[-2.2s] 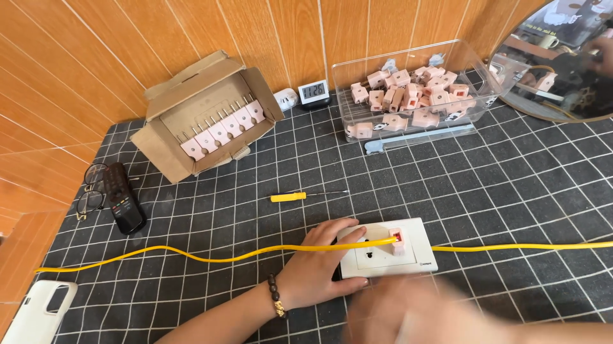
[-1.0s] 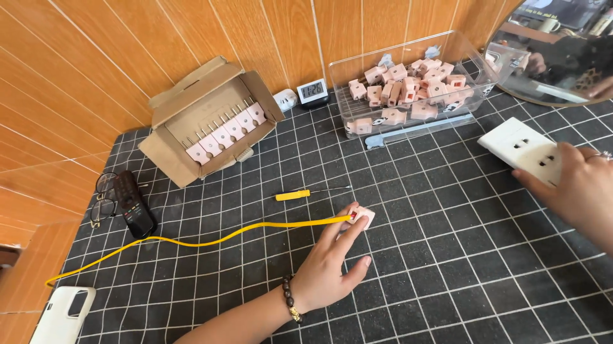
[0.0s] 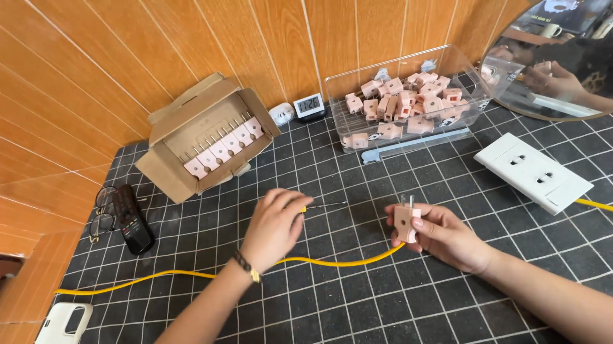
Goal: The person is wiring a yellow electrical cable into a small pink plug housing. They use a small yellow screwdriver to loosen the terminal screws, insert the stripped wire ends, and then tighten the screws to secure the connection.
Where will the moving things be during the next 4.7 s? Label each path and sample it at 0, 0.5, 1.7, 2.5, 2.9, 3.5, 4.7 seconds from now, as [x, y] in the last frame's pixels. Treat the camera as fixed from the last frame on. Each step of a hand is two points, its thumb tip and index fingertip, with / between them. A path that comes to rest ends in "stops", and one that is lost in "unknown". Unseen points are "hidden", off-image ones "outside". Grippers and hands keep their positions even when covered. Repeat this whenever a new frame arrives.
yellow electrical cable: [230, 275] [236, 260] [234, 257] stops
small yellow screwdriver: [305, 207] [353, 224] [349, 231] [345, 227] stops
pink plug housing base half: [409, 226] [410, 213] [405, 222] stops
left hand: [298, 217]/[311, 201] [353, 235]/[353, 219] [341, 240]/[348, 224] [340, 232]/[346, 222] [333, 228]/[343, 224] [339, 233]/[348, 218] [340, 231]/[345, 221]
right hand: [412, 219]/[389, 210] [418, 208]/[391, 200] [410, 221]/[390, 213] [408, 223]/[393, 209] stops

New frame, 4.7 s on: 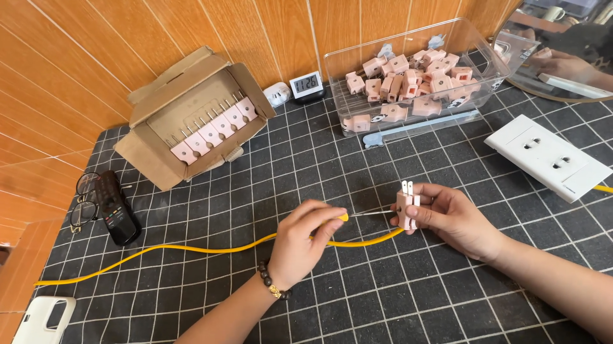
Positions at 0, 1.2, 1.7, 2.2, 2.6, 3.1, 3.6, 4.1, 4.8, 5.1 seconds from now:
yellow electrical cable: [220, 251] [219, 250] [218, 251] [219, 251] [222, 253] [223, 257] [223, 267] [220, 259] stops
small yellow screwdriver: [343, 218] [344, 220] [342, 219] [349, 228] [357, 271] [351, 270] [359, 284] [358, 234] [353, 227] [353, 232]
pink plug housing base half: [413, 211] [412, 211] [414, 209] [422, 209] [420, 219] [457, 192] [475, 192] stops
pink plug housing cover half: [402, 210] [401, 210] [403, 207] [407, 206] [404, 202] [432, 180] [437, 179] stops
metal plug prong: [404, 188] [404, 188] [408, 185] [417, 187] [410, 195] [407, 185] [413, 196] [422, 197] [418, 204] [419, 205]
metal plug prong: [410, 188] [410, 188] [413, 186] [420, 188] [412, 198] [409, 189] [406, 198] [406, 199] [409, 207] [409, 205]
left hand: [339, 222]/[345, 211] [334, 221]/[341, 215] [337, 224]/[337, 213] [351, 234]/[354, 213] [365, 245]/[358, 244] [363, 242]/[357, 241] [369, 254]/[363, 252] [358, 240]/[358, 227] [351, 233]/[355, 222] [341, 233]/[350, 228]
right hand: [408, 212]/[397, 201] [408, 212]/[397, 198] [409, 210]/[401, 197] [412, 205]/[396, 185] [414, 194]/[397, 197] [434, 177]/[434, 177] [413, 205]/[411, 209] [428, 203]/[421, 195] [422, 211]/[413, 207] [420, 213]/[413, 209]

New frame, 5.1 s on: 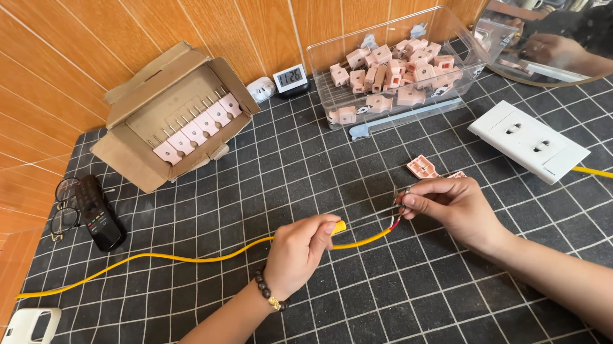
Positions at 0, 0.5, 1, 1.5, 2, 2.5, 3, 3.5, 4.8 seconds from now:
small yellow screwdriver: [341, 226] [337, 218] [353, 252] [354, 258] [326, 213] [333, 221] [336, 220] [334, 222] [337, 240]
metal plug prong: [406, 195] [404, 197] [407, 192] [397, 191] hidden hidden hidden hidden [386, 204]
metal plug prong: [397, 196] [396, 198] [391, 200] [393, 203] [401, 198] [402, 198] [400, 203] [401, 203] [396, 212]
left hand: [329, 226]/[338, 221] [336, 225]/[341, 212] [347, 252]/[347, 242] [355, 250]/[348, 245] [325, 218]/[329, 205] [330, 224]/[338, 211] [329, 225]/[337, 213] [330, 222]/[336, 212] [338, 231]/[339, 226]
right hand: [407, 203]/[401, 199] [406, 203]/[400, 200] [409, 197]/[403, 191] [407, 196]/[390, 193] [404, 196]/[396, 198] [403, 201]/[396, 202] [401, 209]/[394, 209] [399, 205]/[396, 204] [397, 212]/[393, 215]

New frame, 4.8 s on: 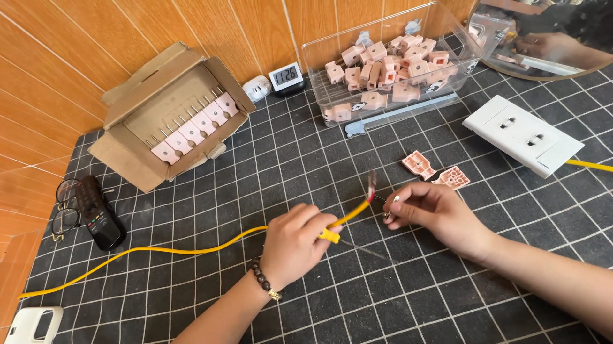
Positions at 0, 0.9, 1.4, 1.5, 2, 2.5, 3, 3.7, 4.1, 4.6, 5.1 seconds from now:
small yellow screwdriver: [333, 237] [343, 304] [338, 290] [337, 291] [331, 295] [338, 297] [346, 296] [326, 205] [339, 231] [340, 232] [346, 234]
pink plug housing base half: [451, 179] [451, 179] [449, 180] [449, 178] [399, 213] [385, 255] [384, 257] [408, 196] [407, 201] stops
metal plug prong: [392, 208] [377, 268] [368, 255] [368, 256] [369, 256] [375, 257] [376, 254] [396, 188] [393, 194] stops
left hand: [334, 228]/[335, 223] [365, 265]/[371, 256] [354, 247]/[361, 246] [353, 248]/[361, 247] [349, 250]/[362, 245] [353, 252]/[369, 248] [356, 251]/[368, 243] [318, 218]/[323, 196] [335, 241]/[336, 226] [336, 239]/[336, 227] [349, 247]/[349, 222]
right hand: [392, 209]/[388, 211] [381, 268]/[369, 262] [435, 194]/[475, 176] [436, 192]/[460, 174] [404, 227]/[395, 233] [377, 271]/[377, 274] [373, 269]/[381, 278] [397, 203]/[390, 197] [396, 210]/[391, 195] [394, 211]/[390, 198] [394, 210]/[404, 214]

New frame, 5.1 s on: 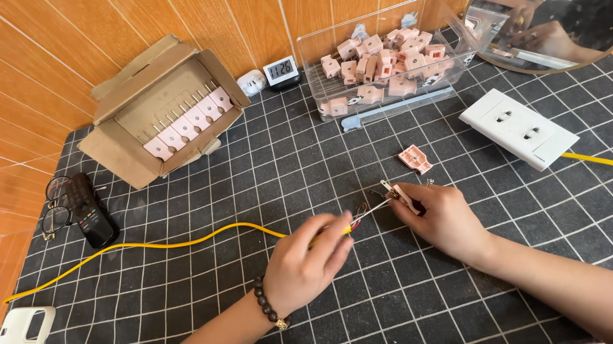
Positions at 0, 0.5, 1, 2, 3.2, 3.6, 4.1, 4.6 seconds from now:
small yellow screwdriver: [346, 228] [349, 227] [347, 226] [327, 225] [349, 265] [353, 265] [356, 272] [356, 273]
pink plug housing base half: [404, 197] [404, 199] [405, 201] [408, 189] [387, 242] [384, 247] [384, 255] [385, 258]
metal plug prong: [377, 194] [377, 194] [377, 194] [377, 194] [366, 242] [369, 246] [370, 251] [371, 254]
metal plug prong: [388, 187] [389, 190] [387, 191] [406, 173] [371, 226] [368, 234] [369, 242] [370, 245]
left hand: [349, 241]/[349, 216] [344, 236]/[347, 222] [350, 236]/[352, 225] [343, 227]/[334, 229] [344, 244]/[360, 238] [342, 245]/[364, 240] [347, 250]/[366, 248] [351, 254]/[364, 251]
right hand: [393, 204]/[403, 208] [393, 204]/[405, 211] [394, 208]/[394, 206] [409, 182]/[390, 201] [382, 231]/[378, 257] [378, 249]/[378, 268] [378, 259]/[375, 266] [378, 261]/[370, 269]

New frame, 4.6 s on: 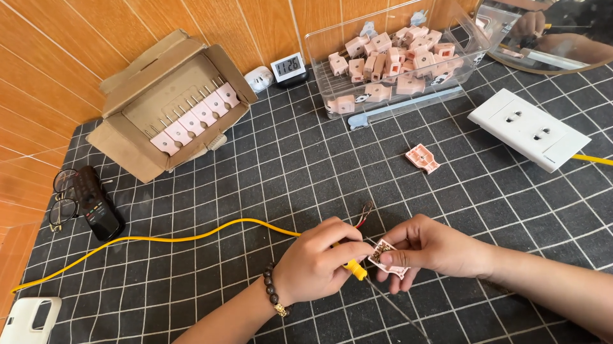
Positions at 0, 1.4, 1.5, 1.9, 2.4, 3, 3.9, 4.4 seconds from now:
small yellow screwdriver: [360, 272] [340, 219] [341, 221] [349, 224] [343, 224] [347, 228] [352, 223] [316, 195]
pink plug housing base half: [389, 259] [408, 190] [407, 191] [404, 194] [406, 192] [406, 194] [427, 166] [434, 148]
metal plug prong: [374, 254] [402, 182] [401, 182] [398, 184] [400, 182] [398, 182] [425, 163] [437, 138]
metal plug prong: [374, 245] [395, 182] [393, 183] [390, 185] [393, 181] [391, 181] [417, 164] [426, 139]
left hand: [355, 254]/[369, 251] [331, 220]/[340, 222] [341, 230]/[340, 218] [350, 237]/[349, 220] [341, 232]/[339, 220] [348, 241]/[343, 215] [352, 226]/[351, 222] [318, 202]/[322, 193]
right hand: [382, 262]/[373, 269] [402, 203]/[394, 181] [403, 205]/[395, 181] [398, 206]/[390, 188] [402, 205]/[395, 183] [401, 206]/[397, 184] [421, 175]/[413, 171] [431, 149]/[427, 154]

